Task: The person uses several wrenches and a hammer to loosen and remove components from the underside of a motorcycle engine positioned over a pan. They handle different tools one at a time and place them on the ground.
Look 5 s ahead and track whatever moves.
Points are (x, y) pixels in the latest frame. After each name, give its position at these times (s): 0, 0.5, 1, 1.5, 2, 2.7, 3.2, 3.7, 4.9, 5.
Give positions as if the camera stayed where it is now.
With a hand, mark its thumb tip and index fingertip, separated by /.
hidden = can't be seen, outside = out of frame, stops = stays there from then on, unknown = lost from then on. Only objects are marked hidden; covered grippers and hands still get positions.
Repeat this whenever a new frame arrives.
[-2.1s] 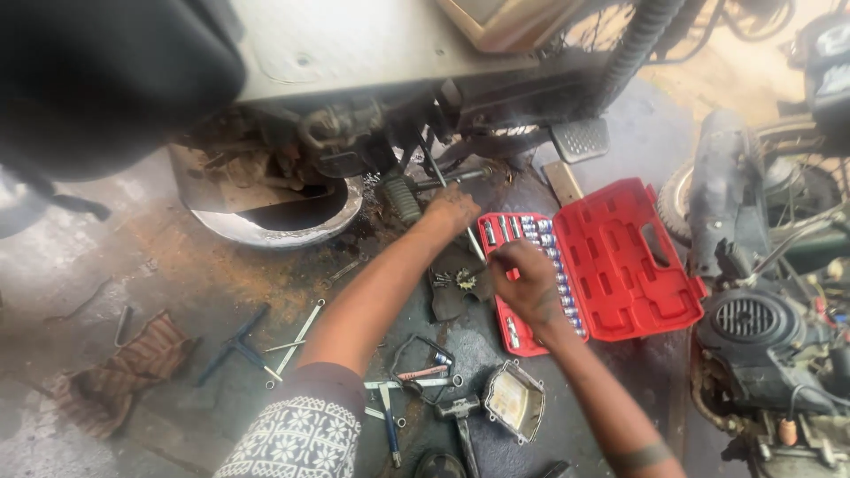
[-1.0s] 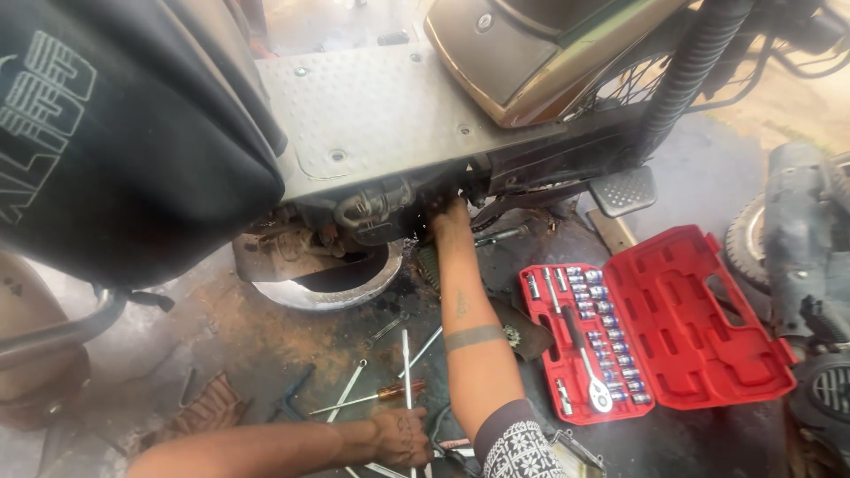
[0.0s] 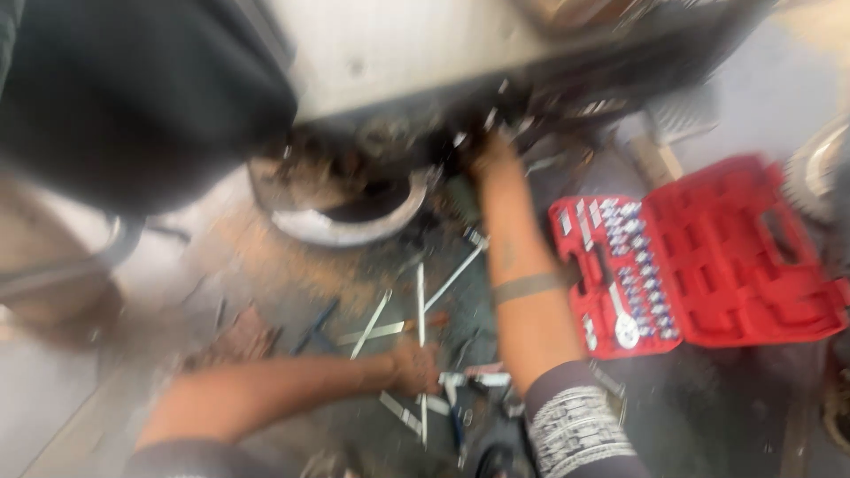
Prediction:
long silver T-handle socket wrench: (422, 345) (352, 363) (343, 365) (338, 363) (431, 316) (492, 170) (487, 171) (482, 174) (489, 162) (491, 162)
left hand: (421, 383)/(416, 384) (362, 397)/(348, 403) (352, 405)/(339, 409) (346, 407)/(331, 413) (449, 362)/(449, 351) (481, 151)/(482, 149) (476, 145)/(482, 128) (476, 140)/(481, 128) (597, 218)/(550, 217) (601, 222)/(553, 225)
right hand: (485, 116)/(479, 111) (447, 232)/(453, 235) (429, 313)/(425, 308) (430, 360)/(422, 361) (498, 436)/(459, 374) (519, 187)/(486, 194) (508, 185)/(475, 187) (501, 186)/(468, 186) (493, 196)/(482, 205) (492, 196)/(481, 204)

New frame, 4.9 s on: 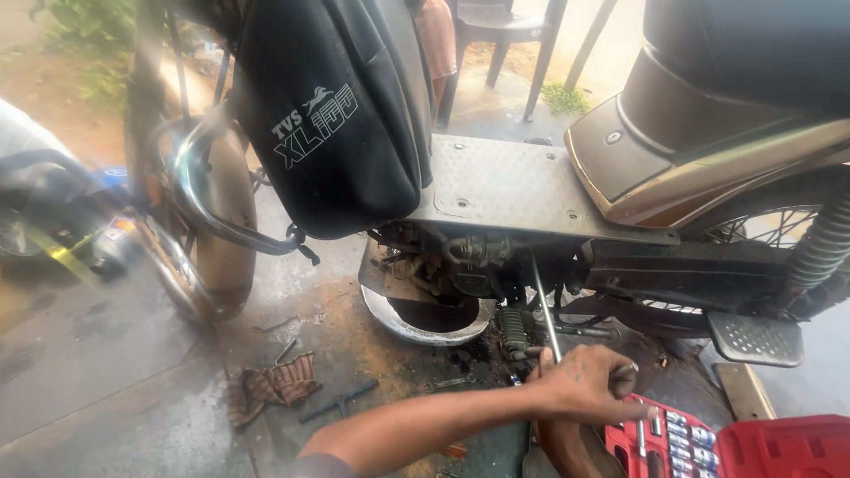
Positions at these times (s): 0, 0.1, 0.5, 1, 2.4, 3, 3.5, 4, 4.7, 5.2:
left hand: (649, 416)/(600, 398) (651, 422)/(601, 408) (644, 409)/(585, 397) (640, 394)/(586, 393) (559, 343)/(559, 359) (546, 325)/(549, 333) (542, 320)/(545, 328) stops
right hand: (551, 358)/(539, 363) (549, 357)/(538, 362) (545, 354)/(535, 359) (535, 364)/(544, 358) (562, 387)/(575, 386) (543, 383)/(550, 370) (543, 390)/(548, 376) (552, 398)/(549, 388) (546, 377)/(545, 376) (557, 388)/(557, 385)

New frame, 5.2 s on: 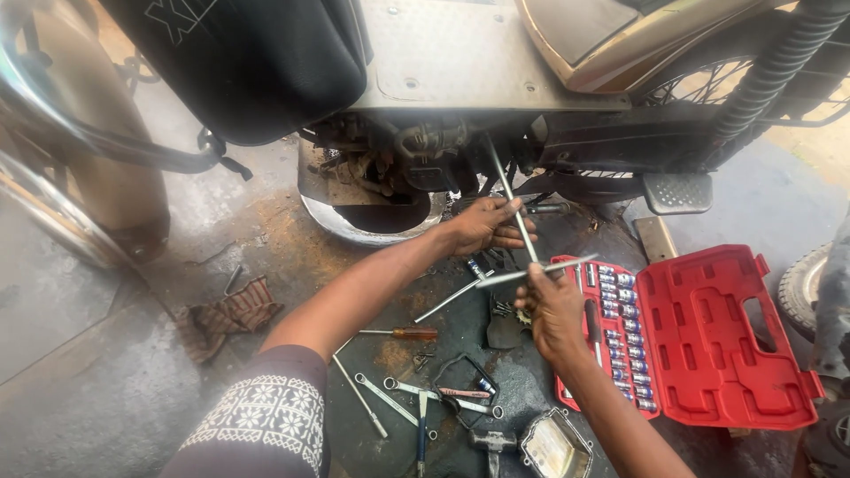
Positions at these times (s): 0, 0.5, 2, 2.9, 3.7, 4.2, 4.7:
long silver T-handle socket wrench: (519, 220) (519, 218) (524, 225) (523, 224) (510, 219) (506, 224) (495, 229)
left hand: (516, 200)/(522, 212) (516, 199)/(523, 214) (521, 203)/(527, 217) (527, 212)/(534, 219) (507, 197)/(514, 208) (503, 198)/(511, 211) (484, 199)/(497, 214)
right hand: (534, 269)/(533, 267) (539, 276)/(543, 278) (551, 279)/(542, 286) (535, 283)/(545, 276) (528, 275)/(522, 277) (535, 275)/(505, 281) (533, 286)/(511, 296)

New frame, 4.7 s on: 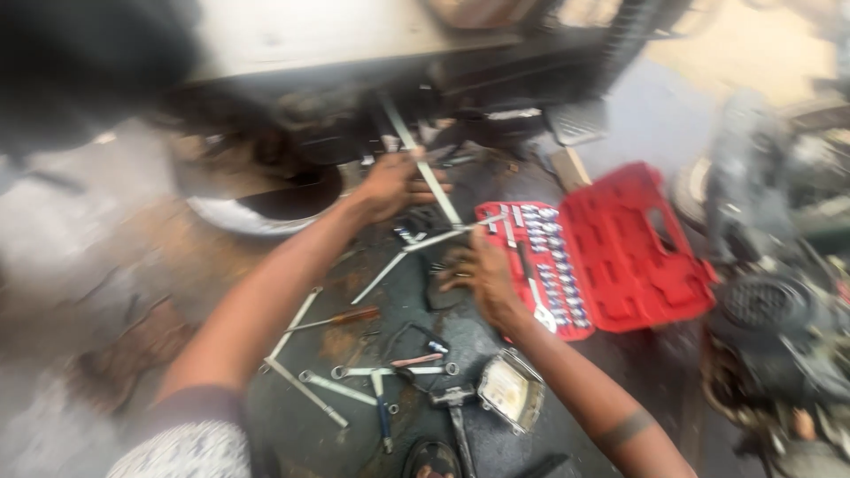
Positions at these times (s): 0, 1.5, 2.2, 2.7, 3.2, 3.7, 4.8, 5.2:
long silver T-handle socket wrench: (432, 179) (465, 166) (458, 172) (465, 172) (484, 166) (477, 170) (448, 185) (445, 183)
left hand: (415, 147)/(432, 162) (443, 127)/(461, 146) (441, 134)/(455, 150) (448, 134)/(460, 149) (464, 131)/(477, 147) (452, 130)/(463, 150) (413, 138)/(438, 155) (430, 147)/(450, 162)
right hand: (479, 235)/(459, 248) (501, 231)/(497, 234) (490, 226)/(476, 237) (485, 232)/(486, 231) (523, 229)/(499, 241) (506, 231)/(514, 228) (513, 235)/(472, 249) (491, 241)/(478, 224)

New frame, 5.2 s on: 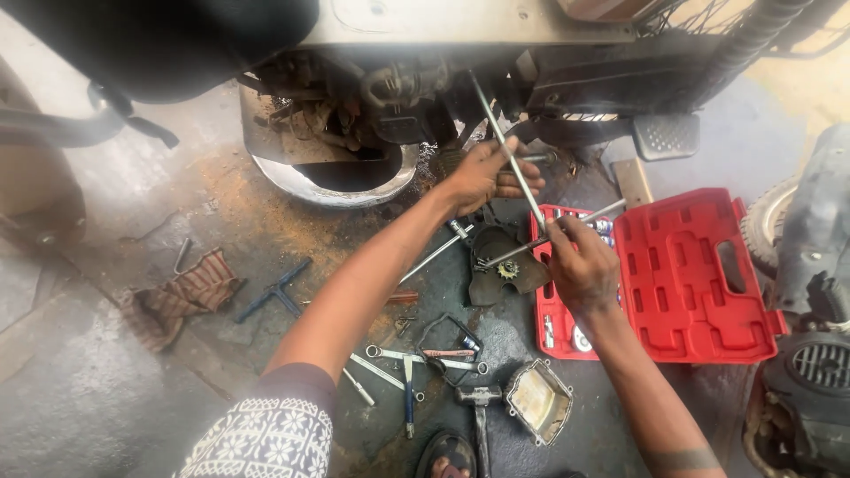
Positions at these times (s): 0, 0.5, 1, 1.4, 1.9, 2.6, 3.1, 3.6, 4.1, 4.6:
long silver T-handle socket wrench: (519, 175) (513, 173) (521, 186) (528, 196) (536, 208) (519, 186) (473, 132) (500, 176) (488, 198) (463, 193)
left hand: (510, 137)/(525, 155) (514, 149)/(525, 140) (526, 161)/(537, 156) (529, 164)/(534, 152) (510, 142)/(523, 159) (507, 133)/(512, 138) (494, 139)/(500, 146) (487, 129)/(499, 143) (504, 203)/(497, 221) (477, 201)/(468, 204)
right hand: (557, 241)/(548, 223) (472, 125)/(488, 111) (494, 36)/(507, 33) (501, 45)/(510, 49) (487, 42)/(497, 43) (472, 41)/(488, 39) (474, 239)/(452, 214) (420, 295)/(436, 271) (495, 258)/(481, 255) (476, 234)/(463, 237)

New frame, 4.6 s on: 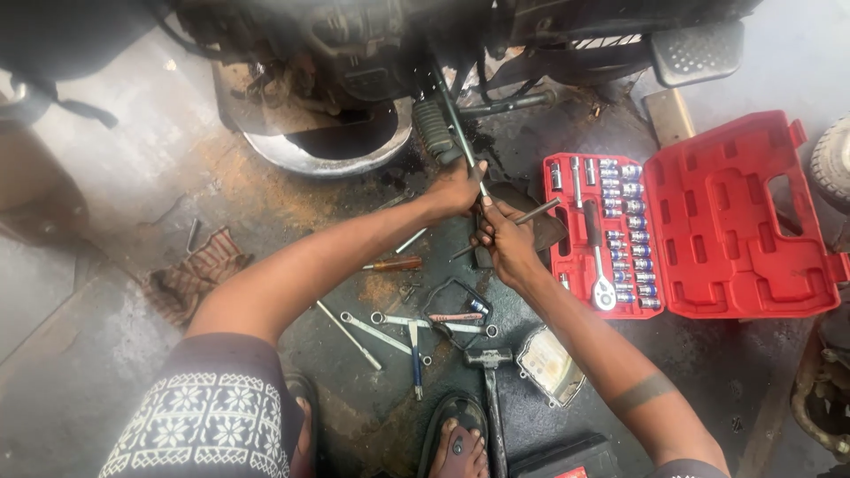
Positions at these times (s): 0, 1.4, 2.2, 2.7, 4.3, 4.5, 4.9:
long silver T-handle socket wrench: (469, 157) (464, 127) (575, 119) (507, 136) (451, 117) stops
left hand: (485, 164)/(476, 169) (482, 145)/(482, 160) (544, 154)/(518, 84) (455, 271)/(452, 237) (508, 192)/(519, 164) (551, 191)/(580, 141) (542, 156)/(539, 125)
right hand: (487, 200)/(473, 205) (494, 153)/(495, 169) (619, 160)/(631, 186) (546, 165)/(554, 184) (501, 165)/(501, 158) (468, 182)/(462, 174) (470, 181)/(459, 173)

